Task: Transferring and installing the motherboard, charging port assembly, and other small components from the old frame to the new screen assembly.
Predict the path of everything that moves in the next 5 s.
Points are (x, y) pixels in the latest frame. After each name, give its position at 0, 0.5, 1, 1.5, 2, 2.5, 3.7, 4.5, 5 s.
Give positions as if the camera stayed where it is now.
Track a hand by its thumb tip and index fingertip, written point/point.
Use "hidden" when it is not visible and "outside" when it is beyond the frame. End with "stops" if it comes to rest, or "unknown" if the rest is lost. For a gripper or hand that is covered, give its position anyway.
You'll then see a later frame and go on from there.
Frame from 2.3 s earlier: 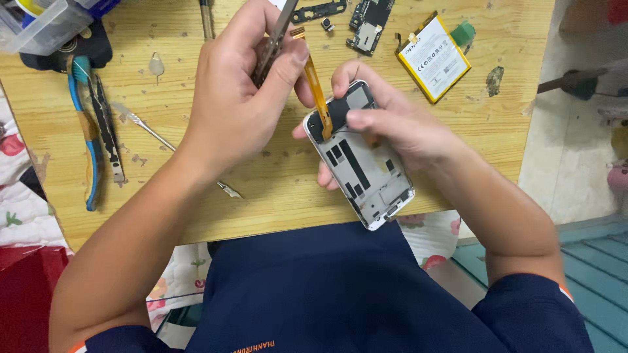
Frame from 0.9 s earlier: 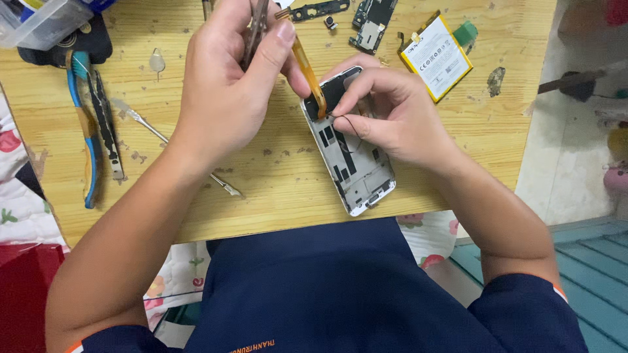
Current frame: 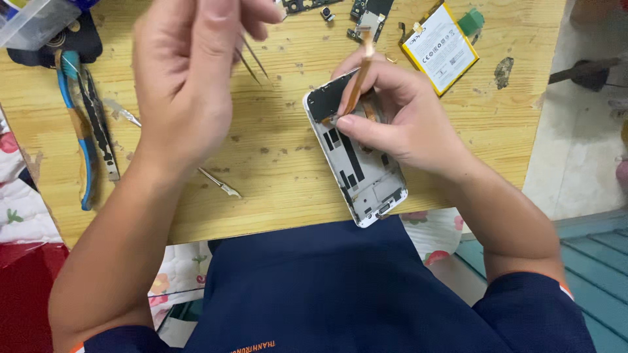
white phone screen frame with orange flex cable: (355, 149) (361, 142) (363, 135) (362, 137) (360, 130) (365, 132) (370, 138) stops
metal tweezers: (241, 41) (211, 32) (233, 93) (250, 107) (282, 52) (159, 102) (193, 114) stops
left hand: outside/(268, 16) (291, 64)/(243, 32) (317, 92)/(294, 76) (320, 102)/(305, 93) (315, 84)/(304, 55) (167, 138)/(152, 118) outside outside outside
right hand: (336, 123)/(347, 117) (349, 111)/(360, 102) (357, 103)/(360, 89) (352, 105)/(355, 89) (350, 91)/(363, 86) (353, 87)/(370, 83) (351, 86)/(368, 87) (353, 88)/(368, 86) (355, 89)/(368, 88)

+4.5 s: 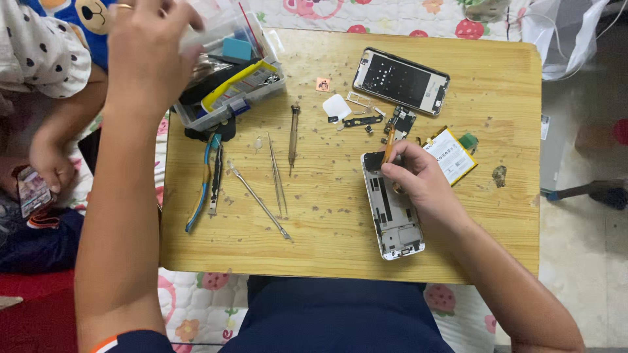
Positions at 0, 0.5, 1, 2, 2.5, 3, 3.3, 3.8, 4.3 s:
yellow and purple T7000 glue tube: (235, 83) (235, 83) (235, 83) (198, 45) (182, 50) (181, 54) (179, 53) (179, 55) (232, 79)
bunch of blue and black markers and tools: (204, 47) (208, 47) (210, 57) (229, 46) (226, 50) (226, 52) (225, 52) (225, 55) (228, 48)
left hand: (196, 54)/(195, 31) (191, 54)/(197, 33) (239, 127)/(222, 101) (198, 75)/(205, 44) (204, 72)/(194, 47) (206, 78)/(198, 51) (203, 76)/(188, 54) (207, 71)/(189, 58) (229, 107)/(208, 63)

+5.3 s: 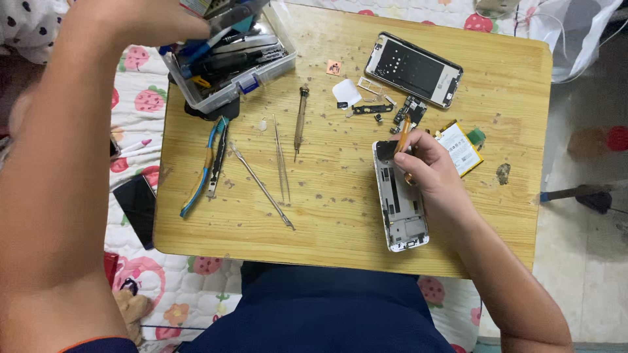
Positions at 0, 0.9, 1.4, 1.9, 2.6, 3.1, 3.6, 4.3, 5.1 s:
white phone screen frame with orange flex cable: (400, 195) (399, 194) (399, 194) (399, 194) (402, 195) (404, 195) (404, 196) (403, 194) (411, 183)
gray pen-shaped precision knife: hidden hidden hidden hidden hidden hidden hidden (225, 27) (341, 93)
yellow and purple T7000 glue tube: (199, 10) (244, 48) (232, 20) (219, 11) (234, 16) (239, 15) (241, 28) (244, 46) (244, 46)
bunch of blue and black markers and tools: (224, 24) (241, 22) (229, 9) (242, 21) (253, 29) (253, 26) (242, 27) (207, 39) (207, 39)
left hand: (193, 32)/(167, 28) (215, 62)/(226, 16) (211, 43)/(193, 30) (203, 36)/(212, 35) (224, 62)/(228, 37) (220, 53)/(236, 45) (227, 60)/(221, 31) (192, 25)/(203, 27) (360, 115)/(353, 96)

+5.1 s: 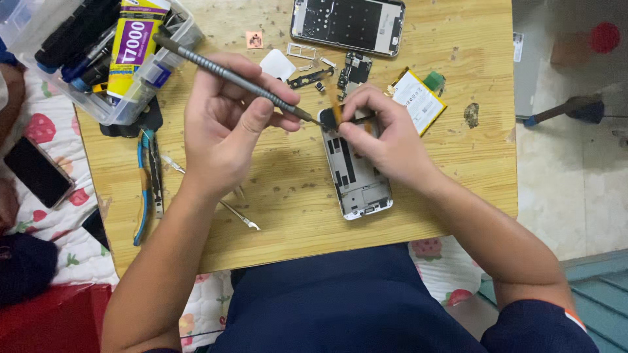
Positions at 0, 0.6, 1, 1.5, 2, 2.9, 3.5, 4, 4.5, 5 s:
white phone screen frame with orange flex cable: (355, 162) (339, 171) (338, 169) stops
gray pen-shaped precision knife: (238, 80) (243, 97) (255, 109) (264, 119) (260, 137) (266, 135) (238, 149) (252, 133) (269, 153) (257, 189)
left hand: (270, 102)/(256, 80) (275, 117)/(254, 105) (295, 127)/(276, 123) (307, 141)/(291, 134) (304, 146)/(285, 145) (303, 139)/(288, 141) (274, 148)/(250, 154) (281, 137)/(262, 140) (314, 146)/(311, 151) (311, 165)/(317, 168)
right hand: (342, 130)/(347, 125) (333, 135)/(321, 124) (329, 137)/(329, 137) (332, 142)/(333, 146) (348, 127)/(342, 136) (342, 123)/(341, 129) (382, 91)/(377, 95) (337, 127)/(333, 128) (342, 130)/(333, 130) (364, 113)/(352, 115)

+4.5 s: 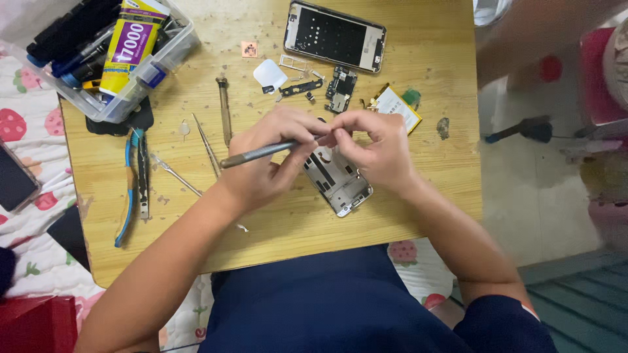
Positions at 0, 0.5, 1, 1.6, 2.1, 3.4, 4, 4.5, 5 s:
gray pen-shaped precision knife: (272, 149) (261, 181) (255, 148) (270, 184) (242, 154) (269, 186) (275, 185) (256, 173) (273, 185)
left hand: (314, 144)/(311, 148) (313, 160)/(318, 163) (310, 145)/(297, 143) (315, 168)/(321, 169) (297, 151)/(289, 151) (311, 164)/(311, 180) (315, 164)/(319, 167) (305, 162)/(303, 161) (322, 167)/(329, 177)
right hand: (335, 133)/(327, 133) (356, 118)/(345, 119) (332, 141)/(323, 137) (337, 141)/(329, 137) (337, 142)/(326, 134) (339, 138)/(328, 136) (341, 131)/(331, 132) (333, 136)/(325, 135) (342, 124)/(333, 132)

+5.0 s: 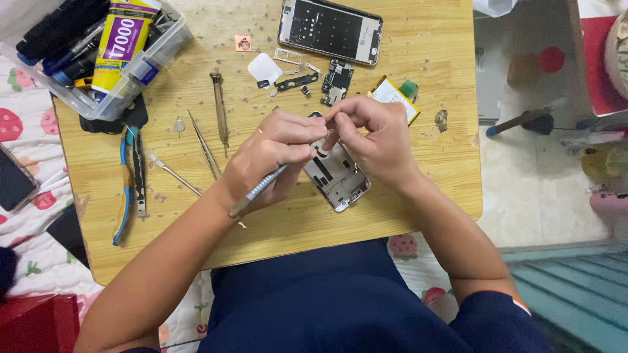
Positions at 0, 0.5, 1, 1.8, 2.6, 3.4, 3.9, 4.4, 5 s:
white phone screen frame with orange flex cable: (330, 162) (330, 162) (330, 162) (323, 152) (328, 151) (327, 150) (329, 148) stops
gray pen-shaped precision knife: (268, 182) (191, 106) (234, 90) (249, 157) (285, 149) (261, 209) (243, 171) (225, 150) (224, 140)
left hand: (317, 163)/(324, 173) (246, 95)/(237, 95) (268, 114)/(256, 108) (281, 161)/(266, 155) (294, 159)/(281, 151) (285, 185)/(271, 188) (282, 170)/(273, 169) (270, 153)/(246, 147) (263, 138)/(243, 138)
right hand: (337, 119)/(329, 128) (430, 47)/(430, 34) (316, 133)/(320, 111) (311, 168)/(311, 120) (313, 168)/(314, 128) (317, 166)/(311, 125) (321, 164)/(322, 147) (313, 156)/(325, 159) (307, 165)/(314, 146)

